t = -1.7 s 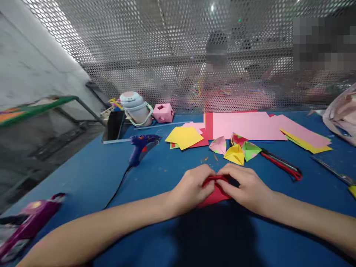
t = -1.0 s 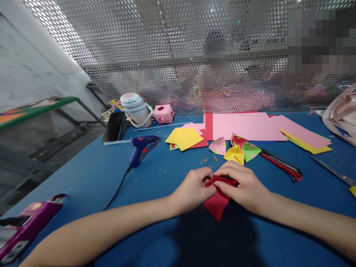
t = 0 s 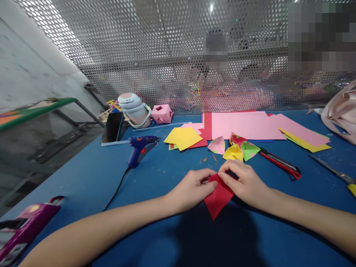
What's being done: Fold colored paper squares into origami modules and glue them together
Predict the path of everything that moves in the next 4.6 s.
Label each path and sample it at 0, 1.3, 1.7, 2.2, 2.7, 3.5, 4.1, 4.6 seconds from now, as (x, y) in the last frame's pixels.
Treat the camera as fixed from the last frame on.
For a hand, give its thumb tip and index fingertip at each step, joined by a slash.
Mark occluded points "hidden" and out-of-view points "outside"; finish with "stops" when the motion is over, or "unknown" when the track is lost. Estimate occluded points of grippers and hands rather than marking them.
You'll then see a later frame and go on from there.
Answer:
red origami paper module: (217, 197) (218, 188) (219, 189) (220, 191) (220, 191) (222, 194) (220, 192) (218, 179)
left hand: (215, 183)/(221, 185) (215, 175)/(208, 178) (215, 176)/(210, 179) (214, 177)/(209, 180) (214, 179)/(211, 180) (218, 182)/(214, 181) (215, 177)/(217, 183) (209, 168)/(216, 164)
right hand: (221, 172)/(221, 179) (224, 175)/(219, 175) (222, 176)/(217, 177) (221, 176)/(209, 179) (220, 176)/(211, 182) (222, 177)/(218, 185) (219, 179)/(217, 182) (225, 173)/(220, 165)

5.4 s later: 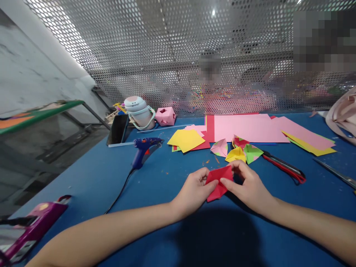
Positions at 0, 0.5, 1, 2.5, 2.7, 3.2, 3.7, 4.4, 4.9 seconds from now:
red origami paper module: (219, 182) (218, 185) (217, 186) (221, 196) (222, 196) (215, 181) (216, 184) (219, 183) (220, 188)
left hand: (222, 181)/(212, 185) (220, 179)/(214, 185) (219, 180)/(213, 186) (217, 190)/(216, 196) (217, 190)/(214, 195) (215, 174)/(215, 174) (214, 178)/(213, 181) (220, 179)/(220, 181) (221, 176)/(226, 183)
right hand: (224, 178)/(226, 171) (228, 184)/(224, 183) (224, 179)/(221, 180) (221, 184)/(220, 189) (221, 185)/(218, 188) (222, 177)/(221, 178) (223, 177)/(223, 184) (225, 173)/(224, 177) (226, 175)/(225, 180)

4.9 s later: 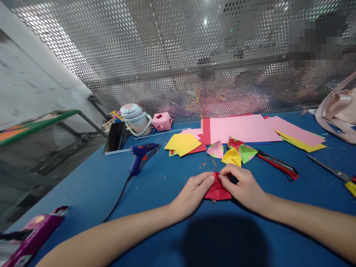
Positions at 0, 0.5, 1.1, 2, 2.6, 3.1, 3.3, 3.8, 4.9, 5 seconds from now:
red origami paper module: (217, 188) (217, 192) (217, 193) (218, 194) (220, 196) (219, 193) (217, 190) stops
left hand: (216, 177)/(223, 184) (216, 181)/(215, 191) (214, 177)/(217, 192) (215, 181)/(218, 189) (217, 190)/(216, 177) (217, 184)/(216, 171) (216, 180)/(218, 176) (213, 176)/(220, 181) (214, 182)/(212, 176) (215, 183)/(215, 179)
right hand: (222, 176)/(221, 181) (220, 178)/(220, 184) (220, 177)/(219, 182) (220, 178)/(220, 184) (214, 187)/(213, 182) (218, 179)/(215, 180) (220, 177)/(220, 183) (220, 178)/(220, 185) (218, 179)/(218, 184) (218, 180)/(217, 187)

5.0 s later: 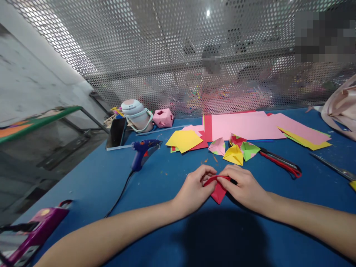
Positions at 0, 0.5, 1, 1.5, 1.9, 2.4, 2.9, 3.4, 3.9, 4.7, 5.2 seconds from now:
red origami paper module: (217, 188) (214, 187) (212, 178) (210, 174) (210, 173) (211, 176) (213, 174) (211, 172) (221, 184) (217, 176) (211, 168)
yellow origami paper module: (234, 155) (234, 155) (232, 156) (233, 156) (217, 180) (220, 177) (218, 178) (216, 179) (216, 185) (214, 179) (214, 181)
left hand: (216, 180)/(217, 176) (214, 179)/(221, 181) (212, 171)/(215, 171) (211, 168)/(213, 167) (217, 175)/(221, 170) (214, 181)/(222, 164) (221, 183)/(223, 168) (215, 179)/(219, 168) (217, 176)/(216, 176) (218, 173)/(215, 171) (218, 174)/(212, 173)
right hand: (220, 177)/(219, 184) (221, 180)/(216, 183) (237, 157)/(231, 147) (236, 152)/(234, 150) (221, 172)/(218, 174) (223, 171)/(223, 170) (221, 172)/(222, 166) (219, 172)/(219, 173) (220, 175)/(217, 175) (222, 170)/(225, 176) (220, 171)/(225, 179)

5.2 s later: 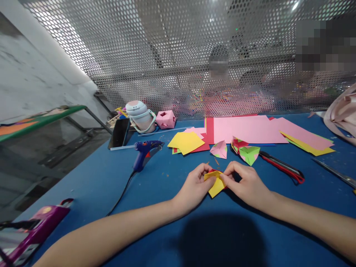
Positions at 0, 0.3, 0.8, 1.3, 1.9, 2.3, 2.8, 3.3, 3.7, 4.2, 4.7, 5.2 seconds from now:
red origami paper module: (212, 171) (222, 182) (211, 180) (209, 187) (209, 178) (209, 177) (211, 179) (214, 178) (214, 178) (211, 178) (214, 187) (215, 187)
yellow origami paper module: (215, 184) (214, 179) (214, 180) (216, 184) (220, 178) (219, 173) (225, 159) (221, 162) (211, 166) (208, 166) (220, 189) (221, 189)
left hand: (220, 177)/(214, 176) (216, 174)/(210, 172) (216, 175)/(212, 171) (220, 176)/(222, 176) (225, 181)/(221, 178) (221, 175)/(219, 176) (211, 174)/(215, 169) (215, 172)/(207, 172) (213, 170)/(204, 173) (214, 171)/(201, 170) (214, 181)/(212, 177) (215, 180)/(214, 180)
right hand: (222, 174)/(227, 182) (225, 169)/(226, 175) (222, 173)/(222, 177) (223, 173)/(221, 178) (227, 169)/(225, 172) (228, 166)/(227, 169) (234, 156)/(235, 159) (228, 162)/(232, 166) (223, 178)/(226, 176) (218, 178)/(223, 178) (222, 178)/(223, 182) (221, 178)/(221, 177)

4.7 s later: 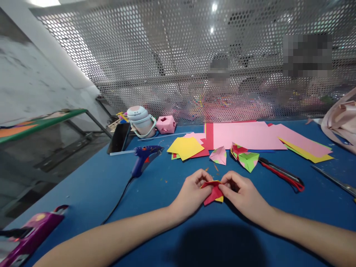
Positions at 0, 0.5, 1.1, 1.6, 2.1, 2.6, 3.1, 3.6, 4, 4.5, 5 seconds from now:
red origami paper module: (213, 194) (214, 194) (215, 194) (219, 179) (215, 193) (216, 196) (215, 192) (217, 196) (213, 190) (215, 191) (215, 191)
yellow origami paper module: (219, 196) (220, 197) (217, 189) (208, 177) (212, 185) (217, 186) (211, 180) (213, 185) (209, 179) (211, 187) (211, 195)
left hand: (213, 187)/(211, 184) (214, 187)/(213, 187) (218, 189)/(221, 184) (216, 178)/(213, 176) (220, 187)/(223, 184) (219, 188)/(225, 189) (215, 185)/(215, 185) (218, 188)/(217, 188) (210, 186)/(209, 186) (213, 186)/(216, 189) (212, 176)/(223, 179)
right hand: (221, 185)/(222, 188) (220, 185)/(220, 184) (221, 184)/(224, 185) (226, 173)/(231, 178) (220, 183)/(227, 189) (221, 186)/(227, 190) (217, 187)/(221, 188) (222, 187)/(225, 192) (219, 188)/(224, 187) (222, 180)/(221, 186) (223, 179)/(222, 184)

